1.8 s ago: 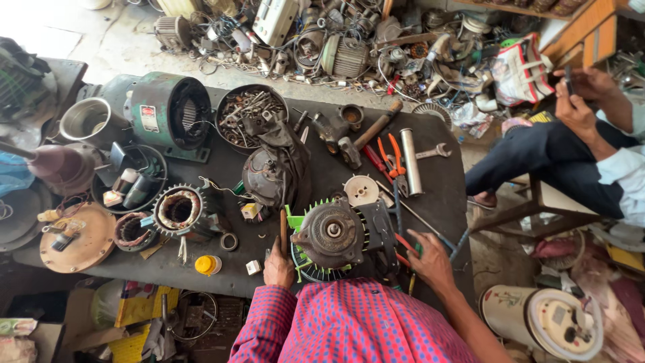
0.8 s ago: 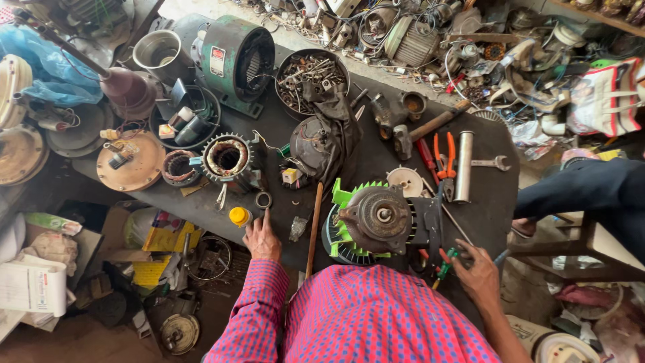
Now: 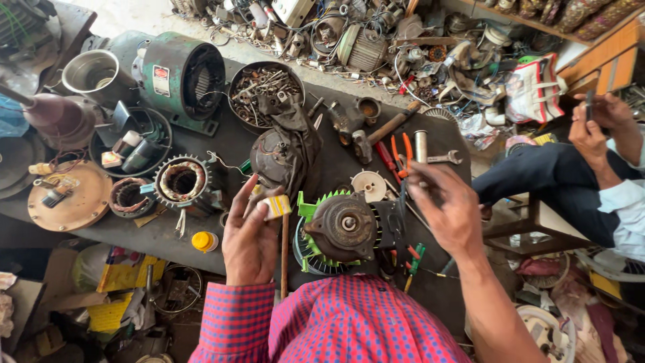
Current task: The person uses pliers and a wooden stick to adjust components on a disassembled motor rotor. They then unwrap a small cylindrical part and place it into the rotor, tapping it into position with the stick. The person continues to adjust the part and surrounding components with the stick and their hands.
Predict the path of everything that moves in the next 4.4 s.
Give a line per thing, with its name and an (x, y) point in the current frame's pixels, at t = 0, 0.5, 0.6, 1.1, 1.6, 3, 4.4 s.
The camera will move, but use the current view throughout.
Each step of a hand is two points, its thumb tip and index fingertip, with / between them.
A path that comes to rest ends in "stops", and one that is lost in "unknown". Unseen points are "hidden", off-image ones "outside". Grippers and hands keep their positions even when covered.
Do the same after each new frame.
small yellow and white cardboard box: (274, 207) (314, 189) (321, 191) (326, 203) (324, 201) (314, 195) (309, 198)
left hand: (264, 207)/(256, 178) (293, 175)/(302, 145) (297, 175)/(309, 149) (327, 189)/(339, 171) (310, 176)/(335, 160) (303, 180)/(323, 147) (298, 183)/(319, 155)
right hand: (414, 188)/(411, 166) (334, 212)/(326, 171) (335, 214)/(330, 177) (332, 181)/(338, 167) (331, 204)/(334, 179) (333, 199)/(326, 188) (338, 206)/(334, 169)

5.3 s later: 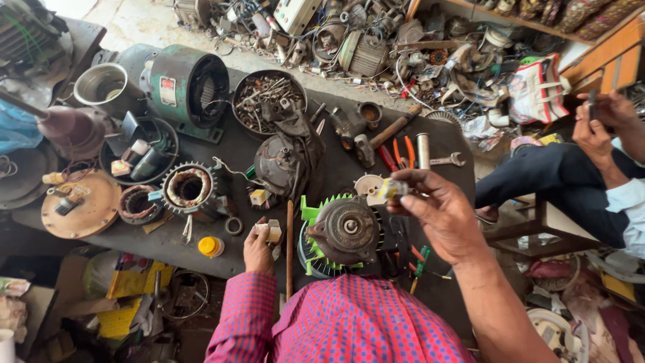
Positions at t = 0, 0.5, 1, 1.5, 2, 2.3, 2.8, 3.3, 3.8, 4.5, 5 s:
small yellow and white cardboard box: (269, 231) (264, 228) (247, 236) stops
small cylindrical spring seal: (396, 189) (415, 196) (395, 197) (338, 209) (332, 204) (329, 197) (344, 191) (344, 200) (343, 201) (339, 206) (341, 225)
clear plastic wrapper with yellow print: (390, 189) (409, 194) (390, 197) (338, 209) (332, 204) (329, 197) (344, 190) (344, 199) (342, 200) (339, 206) (341, 225)
left hand: (266, 211)/(268, 199) (266, 210)/(253, 202) (294, 214)/(282, 189) (339, 219)/(332, 180) (339, 218)/(320, 173) (337, 210)/(319, 166) (355, 204)/(333, 159) (350, 208)/(322, 152) (346, 210)/(322, 158) (340, 218)/(329, 162) (335, 229)/(344, 173)
right hand: (406, 200)/(397, 179) (424, 206)/(417, 186) (397, 207)/(394, 184) (349, 222)/(352, 200) (348, 211)/(347, 200) (346, 204)/(348, 196) (354, 192)/(365, 179) (363, 197)/(360, 184) (358, 202)/(356, 191) (360, 210)/(355, 195) (354, 233)/(352, 219)

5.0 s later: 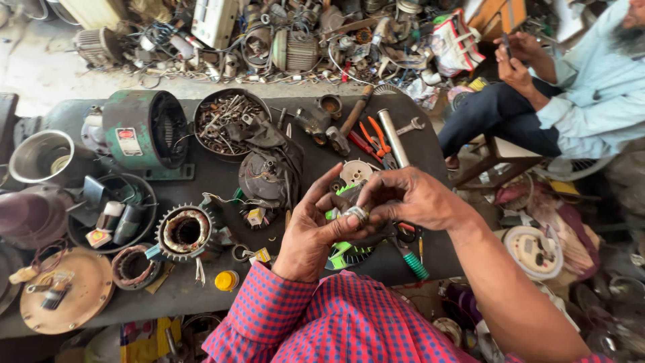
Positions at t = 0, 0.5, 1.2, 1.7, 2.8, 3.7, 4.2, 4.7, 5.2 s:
small cylindrical spring seal: (356, 215) (350, 196) (351, 184) (346, 191) (343, 197) (345, 200) (351, 201) (388, 197) (408, 198)
clear plastic wrapper with yellow print: (356, 215) (346, 192) (349, 176) (345, 186) (341, 193) (340, 198) (344, 196) (314, 196) (256, 217)
left hand: (355, 219)/(340, 167) (354, 204)/(342, 148) (353, 194)/(333, 139) (344, 201)/(327, 148) (336, 200)/(339, 162) (338, 186)/(338, 154) (345, 199)/(342, 155) (307, 194)/(313, 170) (248, 216)/(252, 202)
right hand: (369, 217)/(363, 206) (371, 201)/(365, 187) (371, 188)/(369, 177) (360, 198)/(357, 181) (349, 213)/(347, 183) (348, 213)/(347, 188) (362, 213)/(356, 191) (395, 207)/(387, 184) (404, 205)/(401, 187)

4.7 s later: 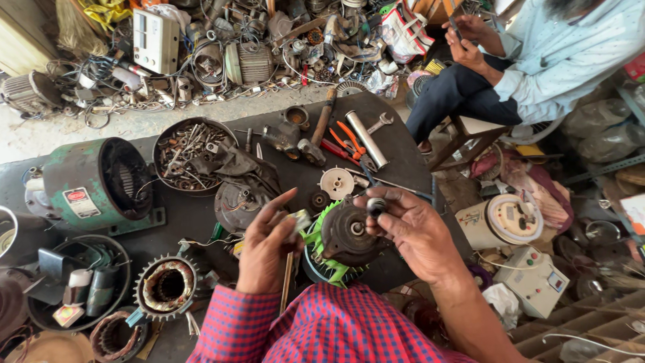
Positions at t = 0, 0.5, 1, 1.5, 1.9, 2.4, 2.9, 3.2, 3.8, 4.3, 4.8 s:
small cylindrical spring seal: (376, 207) (395, 203) (394, 206) (389, 204) (363, 225) (357, 223) (359, 225) (356, 231) (355, 235) (357, 240) (358, 241)
clear plastic wrapper with yellow print: (299, 222) (243, 251) (247, 272) (256, 276) (253, 276) (249, 276) stops
motor with green fins and dark end cover: (348, 238) (348, 238) (348, 238) (348, 238) (348, 238) (348, 238) (348, 238) (354, 237) (361, 236) (359, 232) (357, 226)
left hand: (292, 220)/(293, 192) (234, 251)/(235, 234) (244, 264)/(246, 249) (268, 277)/(258, 249) (270, 274)/(272, 244) (268, 274)/(272, 246) (325, 240)/(290, 205) (354, 236)/(292, 202) (355, 242)/(285, 208) (357, 253)/(283, 214) (360, 252)/(285, 216)
right hand: (384, 216)/(372, 194) (393, 211)/(386, 193) (386, 214)/(381, 187) (401, 209)/(382, 190) (367, 240)/(358, 212) (362, 240)/(354, 213) (368, 234)/(359, 217) (367, 236)/(358, 218) (369, 235)/(355, 221) (369, 238)/(353, 225) (372, 231)/(357, 218)

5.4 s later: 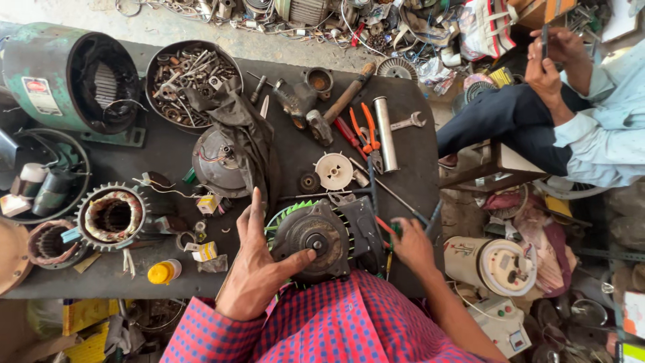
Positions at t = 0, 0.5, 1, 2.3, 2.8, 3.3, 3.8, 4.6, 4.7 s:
small cylindrical spring seal: (316, 244) (314, 248) (325, 260) (343, 252) (339, 243) (335, 241) (333, 237) stops
long wooden stick: (224, 269) (224, 269) (224, 269) (218, 268) (149, 140) (413, 159) (419, 197) (405, 174) (424, 179)
left hand: (312, 257)/(250, 189) (310, 259)/(245, 196) (320, 270)/(250, 206) (341, 265)/(261, 209) (337, 258)/(260, 198) (332, 255)/(259, 196) (331, 251)/(259, 195) stops
right hand: (387, 232)/(390, 216) (355, 228)/(354, 211) (378, 230)/(373, 206) (266, 233)/(264, 230) (251, 183)/(242, 178) (409, 193)/(403, 164) (400, 205)/(395, 176) (392, 203)/(378, 157) (415, 198)/(403, 139)

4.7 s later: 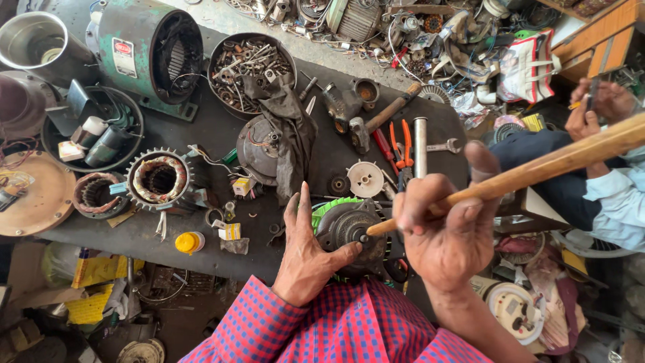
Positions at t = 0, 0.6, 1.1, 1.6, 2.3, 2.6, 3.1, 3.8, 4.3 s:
long wooden stick: (519, 177) (546, 210) (535, 256) (539, 257) (533, 246) (528, 229) (510, 240) (506, 220) (492, 196)
left hand: (358, 249)/(299, 183) (356, 246)/(297, 180) (356, 247)/(297, 182) (364, 278)/(379, 251) (355, 279)/(374, 258) (358, 276)/(374, 261) (356, 289)/(375, 269) (360, 296)/(379, 276) (363, 291)/(380, 269)
right hand: (469, 208)/(465, 152) (519, 233)/(454, 216) (493, 267)/(443, 261) (503, 266)/(448, 257) (514, 263)/(451, 257) (525, 250)/(461, 251) (515, 258)/(453, 253) (523, 252)/(452, 254) (526, 220)/(456, 240)

